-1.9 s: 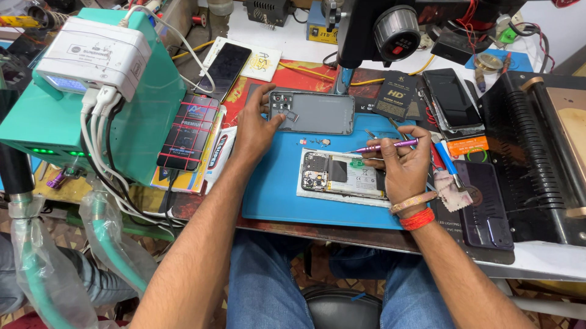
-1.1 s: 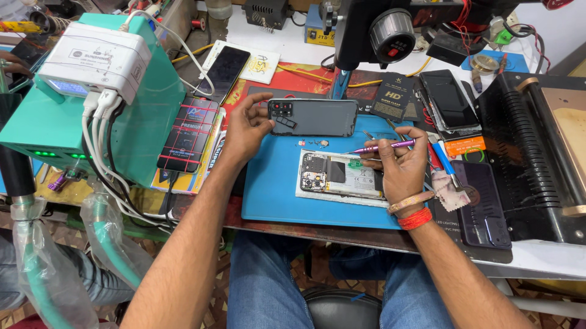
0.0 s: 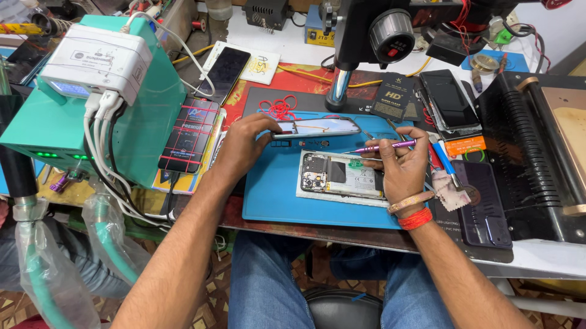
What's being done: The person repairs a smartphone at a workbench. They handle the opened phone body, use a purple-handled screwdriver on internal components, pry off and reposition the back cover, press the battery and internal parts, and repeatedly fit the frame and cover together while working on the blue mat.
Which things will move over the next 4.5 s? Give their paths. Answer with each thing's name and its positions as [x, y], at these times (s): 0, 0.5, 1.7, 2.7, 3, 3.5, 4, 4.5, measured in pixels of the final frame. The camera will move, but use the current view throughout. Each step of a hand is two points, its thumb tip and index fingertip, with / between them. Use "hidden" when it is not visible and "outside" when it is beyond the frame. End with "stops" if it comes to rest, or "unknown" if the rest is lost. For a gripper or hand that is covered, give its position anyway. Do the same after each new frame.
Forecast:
purple precision screwdriver: [385, 147] [387, 144] [357, 119] [356, 118] [342, 113] [332, 115] [329, 121] [344, 108]
light blue patterned back panel: [327, 126] [323, 131] [323, 133] [322, 134] [322, 133] [317, 135] [317, 136] [307, 145]
small back panel piece with camera window: [285, 128] [284, 134] [285, 134] [285, 136] [286, 136] [286, 137] [286, 138] [274, 138]
left hand: [272, 138]/[278, 129] [272, 146]/[276, 137] [272, 151]/[275, 138] [271, 149]/[275, 140] [272, 147]/[274, 139] [272, 148]/[275, 141] [270, 148]/[289, 142] [273, 135]/[285, 123]
right hand: [383, 140]/[397, 131] [385, 138]/[399, 130] [355, 115]/[366, 110] [351, 114]/[363, 107] [340, 111]/[350, 101] [330, 110]/[340, 104] [327, 116]/[338, 111] [343, 104]/[356, 97]

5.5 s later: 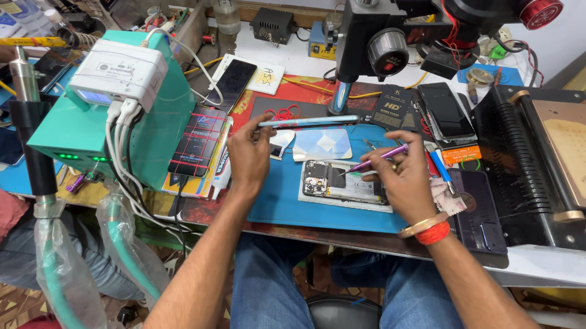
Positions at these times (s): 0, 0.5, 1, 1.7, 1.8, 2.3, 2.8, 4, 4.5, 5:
purple precision screwdriver: [378, 159] [326, 153] [321, 149] hidden hidden hidden hidden [313, 156] stops
hollow phone frame: [309, 122] [284, 121] [280, 143] [285, 145] stops
left hand: [268, 124]/[270, 112] [256, 140]/[247, 128] [259, 155]/[248, 141] [317, 190]/[309, 134] [318, 192]/[309, 132] [318, 194]/[302, 131] [314, 197]/[301, 125] [308, 177]/[310, 154] [307, 176]/[305, 169] [305, 180]/[301, 170]
right hand: [375, 155]/[388, 136] [323, 149]/[331, 135] [318, 149]/[323, 136] [309, 153]/[321, 145] [311, 154]/[326, 147] [309, 158]/[310, 145] [314, 153]/[311, 147] [319, 150]/[316, 148] stops

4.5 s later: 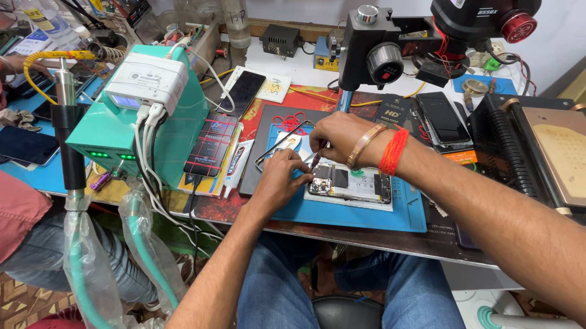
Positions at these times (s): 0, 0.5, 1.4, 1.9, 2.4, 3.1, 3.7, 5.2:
purple precision screwdriver: [318, 155] [320, 154] [386, 159] [401, 147] [384, 155] [388, 158] stops
black motherboard cover plate: [326, 179] [326, 179] [326, 179] [326, 179] [326, 179] [326, 179] [323, 178] [248, 149]
left hand: [312, 180]/[309, 173] [310, 183]/[306, 174] [297, 188]/[297, 181] [298, 188]/[297, 181] [298, 188]/[297, 180] [317, 201]/[315, 160] [322, 202]/[324, 153] [263, 159]/[238, 132]
right hand: [324, 151]/[322, 148] [323, 154]/[319, 150] [393, 170]/[400, 167] [403, 154]/[407, 147] [390, 166]/[399, 156] [350, 201]/[353, 164] [332, 173]/[343, 174] [324, 148]/[324, 144]

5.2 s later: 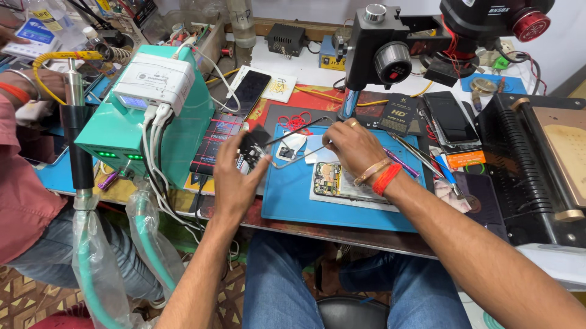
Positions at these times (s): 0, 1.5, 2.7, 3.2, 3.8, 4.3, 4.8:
hollow phone frame: [298, 142] [386, 137] [345, 181] [346, 184] [351, 181] stops
black motherboard cover plate: [254, 149] hidden [281, 171] stops
left hand: [268, 159]/[244, 131] [322, 167]/[314, 141] [320, 169]/[318, 146] [329, 175]/[329, 158] [330, 179]/[321, 153] stops
right hand: [329, 147]/[329, 144] [375, 169]/[371, 172] [341, 194]/[342, 191] [346, 183]/[350, 189] [349, 188]/[347, 186] [345, 182]/[345, 182] [342, 181]/[344, 186]

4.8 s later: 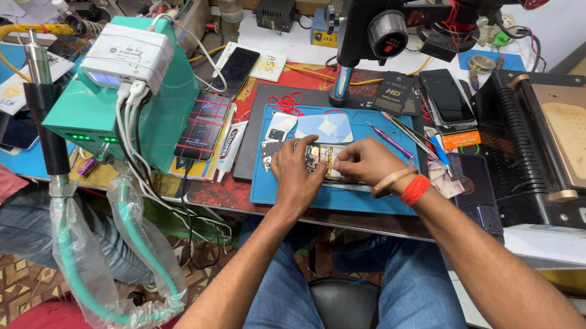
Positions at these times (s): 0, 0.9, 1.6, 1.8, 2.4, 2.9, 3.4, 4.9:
hollow phone frame: [344, 166] [344, 166] [345, 166] [345, 167] [343, 166] [342, 166] [341, 166] [333, 207]
left hand: [325, 163]/[316, 138] [326, 167]/[313, 138] [324, 169]/[320, 136] [324, 170]/[322, 135] [324, 172]/[313, 131] [326, 176]/[317, 130] [305, 193]/[313, 136] [276, 173]/[268, 130]
right hand: [335, 164]/[337, 169] [333, 168]/[341, 168] [333, 170]/[340, 170] [332, 170]/[340, 169] [333, 170]/[339, 168] [344, 186]/[338, 144] [357, 195]/[345, 142] [359, 229]/[357, 202]

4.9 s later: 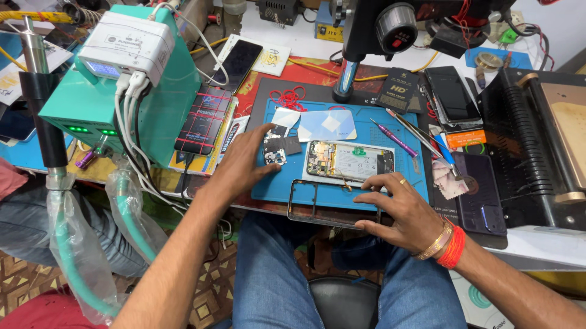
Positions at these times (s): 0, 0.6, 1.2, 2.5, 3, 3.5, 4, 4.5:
black motherboard cover plate: [279, 150] [273, 152] [327, 155] [325, 159] stops
left hand: [277, 169]/[270, 126] [266, 171]/[259, 130] [318, 170]/[322, 126] [308, 179]/[308, 141] [310, 174]/[311, 142] [312, 175]/[311, 143] [311, 175]/[314, 160] [313, 170]/[313, 161]
right hand: [360, 227]/[359, 200] [370, 210]/[369, 186] [350, 176]/[350, 156] [331, 177]/[325, 150] [328, 177]/[324, 150] [330, 176]/[325, 149] [330, 179]/[323, 151] [327, 175]/[323, 154]

